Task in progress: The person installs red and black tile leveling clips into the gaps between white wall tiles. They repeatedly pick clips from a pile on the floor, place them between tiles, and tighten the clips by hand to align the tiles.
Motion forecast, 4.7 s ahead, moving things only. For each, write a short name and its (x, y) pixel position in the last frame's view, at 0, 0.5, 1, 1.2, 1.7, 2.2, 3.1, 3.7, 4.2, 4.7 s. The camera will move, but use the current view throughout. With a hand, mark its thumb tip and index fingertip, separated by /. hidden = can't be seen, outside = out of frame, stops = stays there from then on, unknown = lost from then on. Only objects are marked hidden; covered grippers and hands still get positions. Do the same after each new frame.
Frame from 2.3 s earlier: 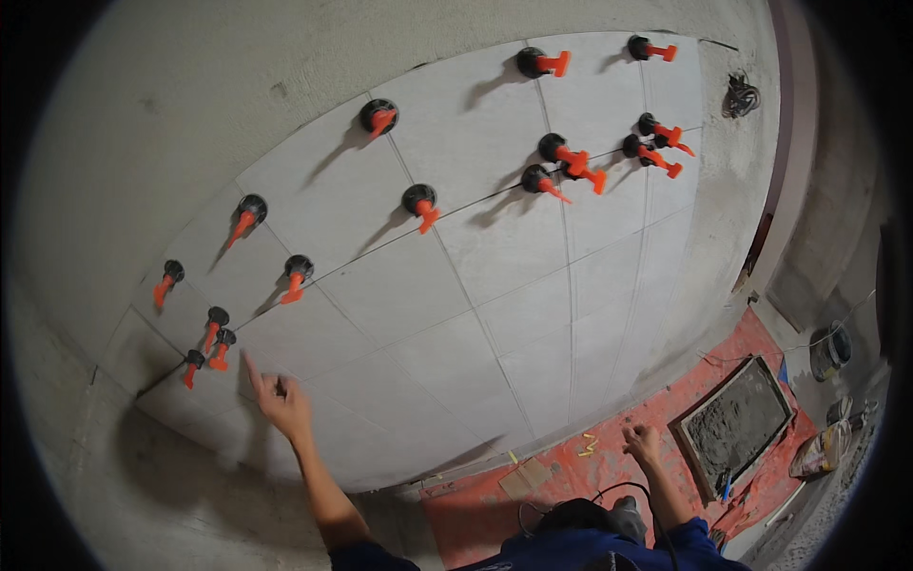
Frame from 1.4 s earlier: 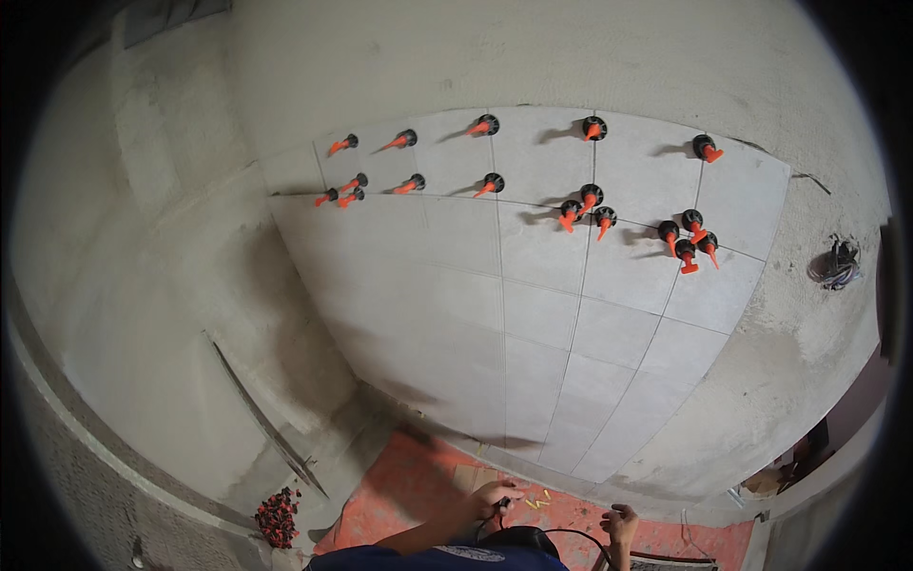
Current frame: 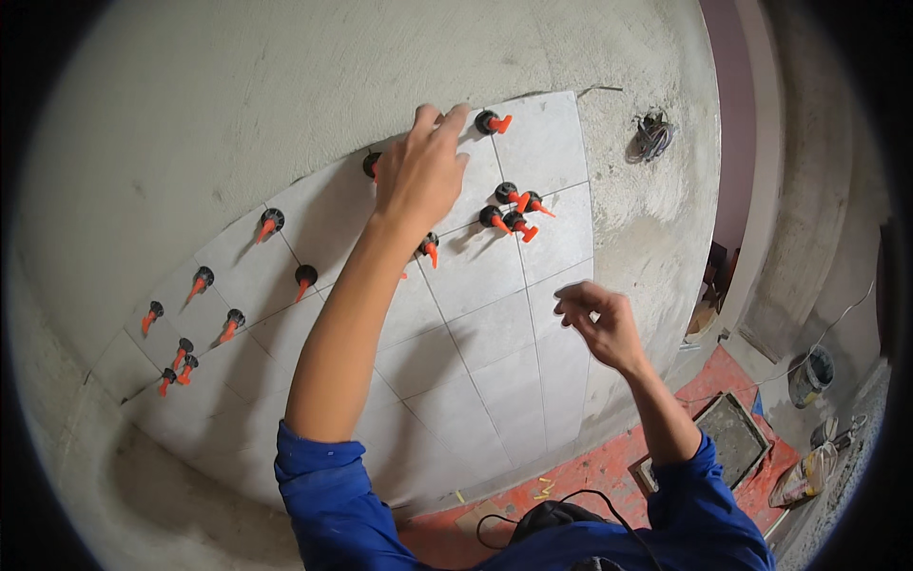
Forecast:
left hand: (457, 156)/(455, 121) (448, 143)/(437, 116) (442, 142)/(432, 112) (464, 150)/(460, 112) (478, 131)/(483, 116) (485, 129)/(482, 123) (486, 126)/(484, 120) (487, 128)/(483, 121) (485, 130)/(490, 110) (485, 126)/(494, 108)
right hand: (572, 309)/(561, 299) (620, 331)/(612, 329) (625, 314)/(619, 312) (613, 250)/(607, 243) (491, 132)/(510, 136) (504, 130)/(515, 128) (503, 132)/(512, 124) (501, 130)/(508, 125) (503, 133)/(510, 118) (497, 121)/(521, 122)

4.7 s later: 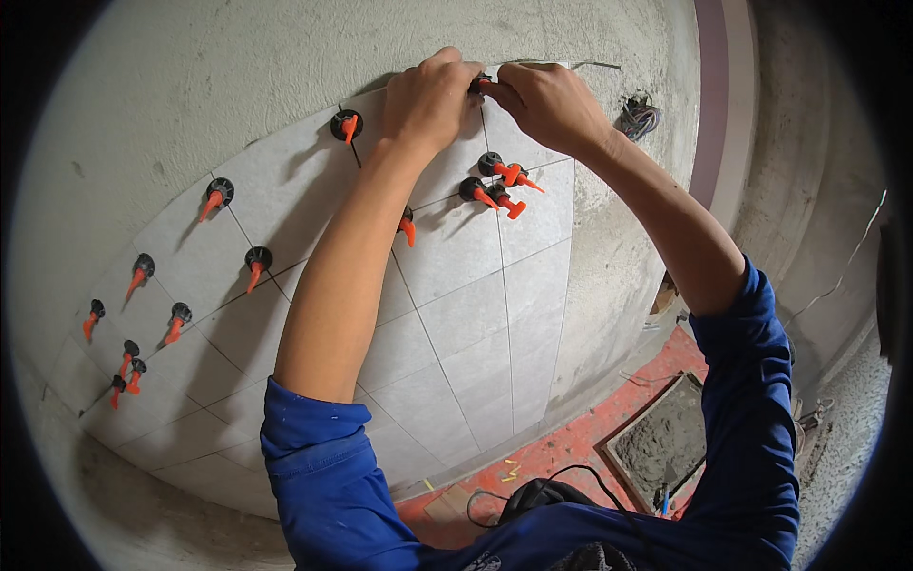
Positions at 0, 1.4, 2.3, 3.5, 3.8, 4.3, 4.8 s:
red and black tile leveling clip: (482, 84) (480, 436) (470, 476) (489, 434) (473, 458) (458, 470) (455, 471)
red and black tile leveling clip: (522, 177) (522, 177) (518, 175) (494, 407) (472, 430) (456, 445) (454, 446)
left hand: (469, 91)/(481, 73) (463, 400)/(477, 411) (470, 451)/(471, 445) (480, 393)/(492, 393) (459, 417)/(469, 419) (445, 432)/(455, 434) (442, 433)/(453, 436)
right hand: (487, 85)/(512, 89) (529, 300)/(536, 300) (532, 173)/(539, 189) (507, 394)/(514, 407) (510, 203)/(507, 227) (506, 196)/(518, 217) (505, 199)/(528, 196)

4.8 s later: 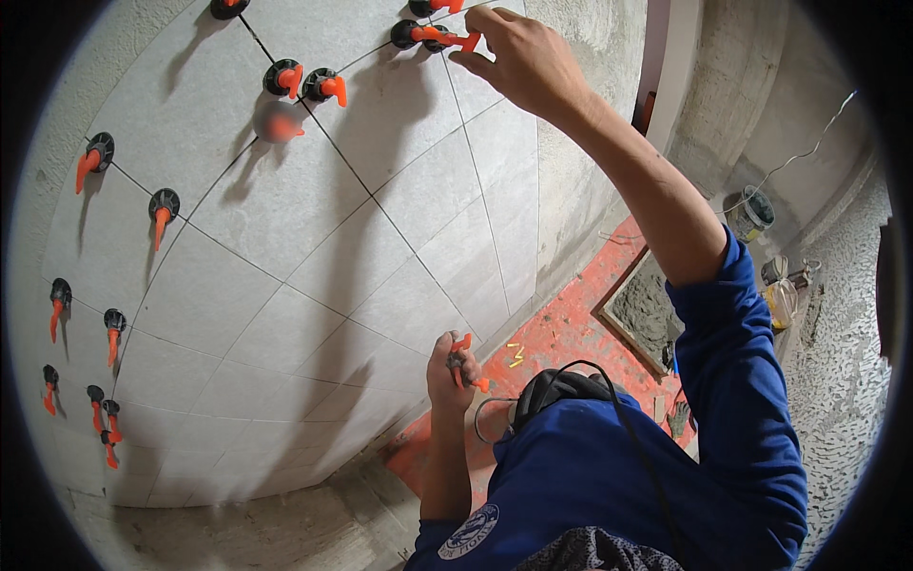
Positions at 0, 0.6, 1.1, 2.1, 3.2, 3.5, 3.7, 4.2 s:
red and black tile leveling clip: (468, 375) (468, 378) (485, 355) hidden hidden hidden hidden hidden
red and black tile leveling clip: (459, 347) (460, 349) (482, 320) hidden hidden hidden hidden hidden
red and black tile leveling clip: (451, 40) (443, 42) (465, 248) hidden hidden hidden hidden hidden
red and black tile leveling clip: (432, 3) (432, 3) (432, 3) (431, 4) (492, 308) (485, 327) (487, 333) (479, 343)
left hand: (442, 336)/(454, 335) (443, 340)/(455, 338) (444, 319)/(464, 297) (461, 336)/(485, 342) (457, 308)/(487, 291) (444, 320)/(480, 322) (446, 325)/(480, 329) (437, 338)/(472, 345)
right hand: (450, 40)/(476, 35) (451, 44)/(474, 53) (487, 241)/(508, 250) (456, 11)/(465, 19) (508, 303)/(515, 318) (483, 179)/(486, 150) (432, 49)/(436, 19) (446, 34)/(431, 32)

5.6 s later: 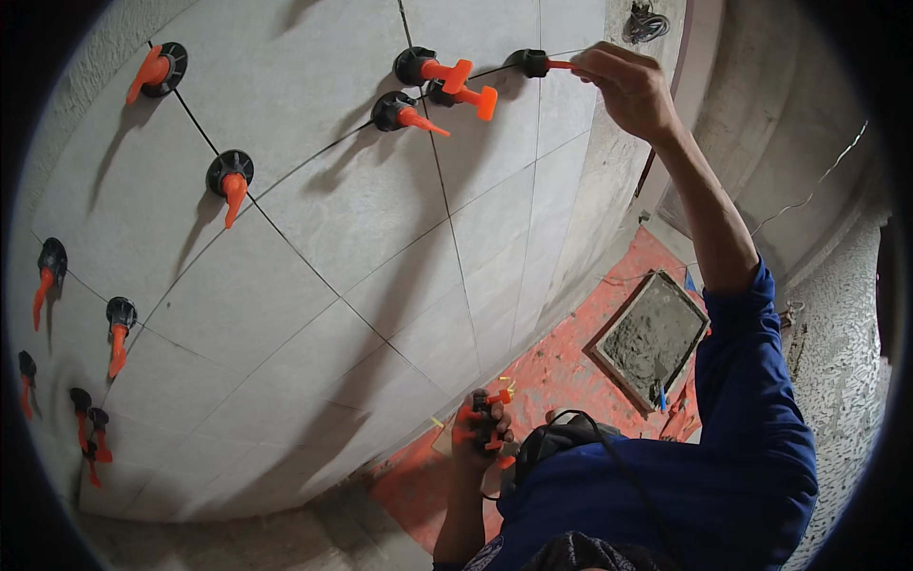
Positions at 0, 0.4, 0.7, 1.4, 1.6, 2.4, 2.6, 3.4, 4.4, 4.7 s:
red and black tile leveling clip: (541, 64) (600, 180) (524, 360) hidden hidden hidden hidden hidden hidden hidden
left hand: (462, 408)/(484, 396) (475, 394)/(491, 382) (492, 388)/(498, 371) (494, 452)/(513, 439) (475, 481)/(500, 466) outside outside outside outside (360, 518)/(356, 509)
right hand: (588, 75)/(578, 73) (626, 200)/(624, 191) (544, 373)/(544, 362) (529, 440)/(528, 436) (509, 466)/(508, 462) (438, 545)/(428, 537) (442, 543)/(436, 535) (437, 496)/(430, 492) (418, 488)/(415, 481) (454, 422)/(450, 408)

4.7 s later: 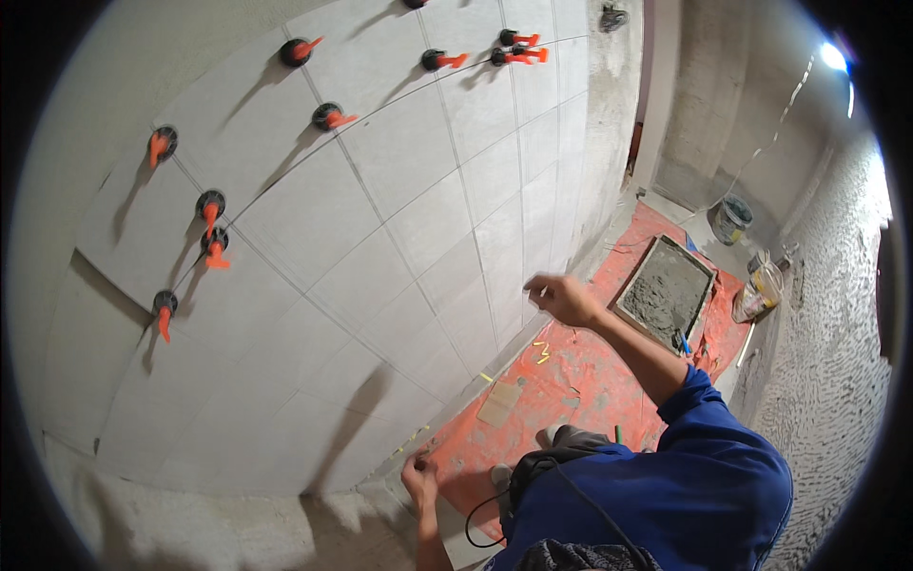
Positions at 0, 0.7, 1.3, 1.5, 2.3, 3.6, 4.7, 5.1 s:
red and black tile leveling clip: (529, 54) (529, 54) (522, 54) (525, 54) (481, 125) (456, 135) (457, 139) (514, 154)
red and black tile leveling clip: (508, 59) (508, 59) (508, 59) (508, 59) (508, 59) (501, 59) (506, 53) (519, 127)
left hand: (432, 462)/(427, 453) (519, 132)/(511, 123) (486, 124)/(486, 120) (492, 122)/(490, 118) (489, 115)/(485, 106) (467, 120)/(466, 114) (468, 122)/(468, 119) (485, 106)/(499, 113)
right hand: (533, 297)/(527, 289) (538, 78)/(534, 58) (528, 66)/(523, 56) (540, 58)/(534, 56) (530, 98)/(525, 67) (514, 67)/(517, 64) (529, 48)/(538, 59) (527, 117)/(542, 146)

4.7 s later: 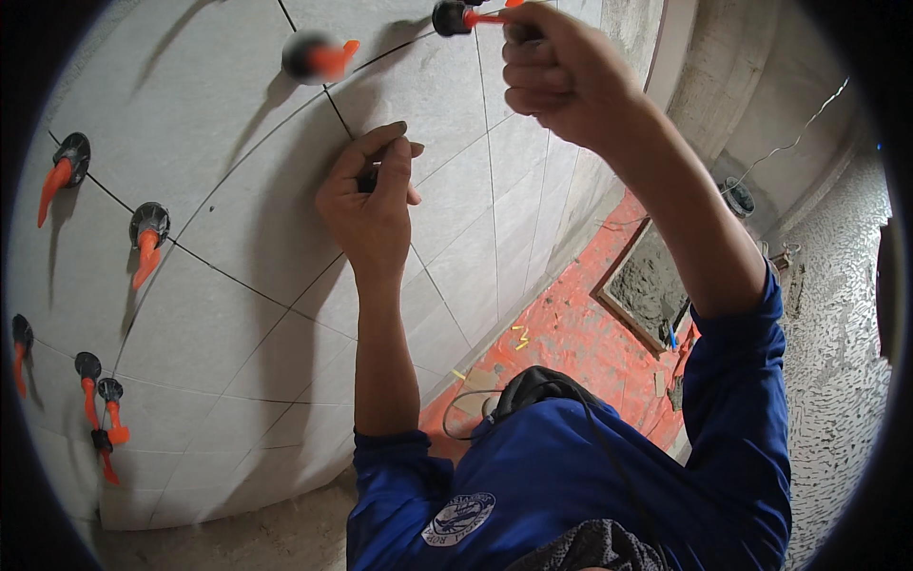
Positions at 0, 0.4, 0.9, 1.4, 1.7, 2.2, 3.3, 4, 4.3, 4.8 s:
red and black tile leveling clip: (377, 178) (464, 216) (456, 234) (438, 255) (440, 255) (435, 259) hidden hidden hidden hidden
red and black tile leveling clip: (462, 17) (476, 175) (461, 191) (441, 210) (447, 213) (442, 222) hidden hidden hidden hidden
red and black tile leveling clip: outside outside outside outside outside outside (510, 224) (471, 241) hidden hidden
red and black tile leveling clip: hidden hidden hidden hidden hidden hidden outside outside (493, 204) hidden
left hand: (401, 139)/(403, 130) (420, 122)/(453, 121) (426, 151)/(446, 163) (408, 175)/(426, 184) (416, 177)/(432, 188) (411, 185)/(431, 194) (460, 219)/(483, 221) (436, 229)/(463, 230) (467, 243)/(469, 216) (451, 325)/(458, 317)
right hand: (511, 6)/(526, 28) (496, 147)/(520, 195) (486, 2)/(501, 22) (491, 10)/(509, 14) (490, 16)/outside outside outside outside (525, 191)/(535, 216) (455, 145)/(451, 69)

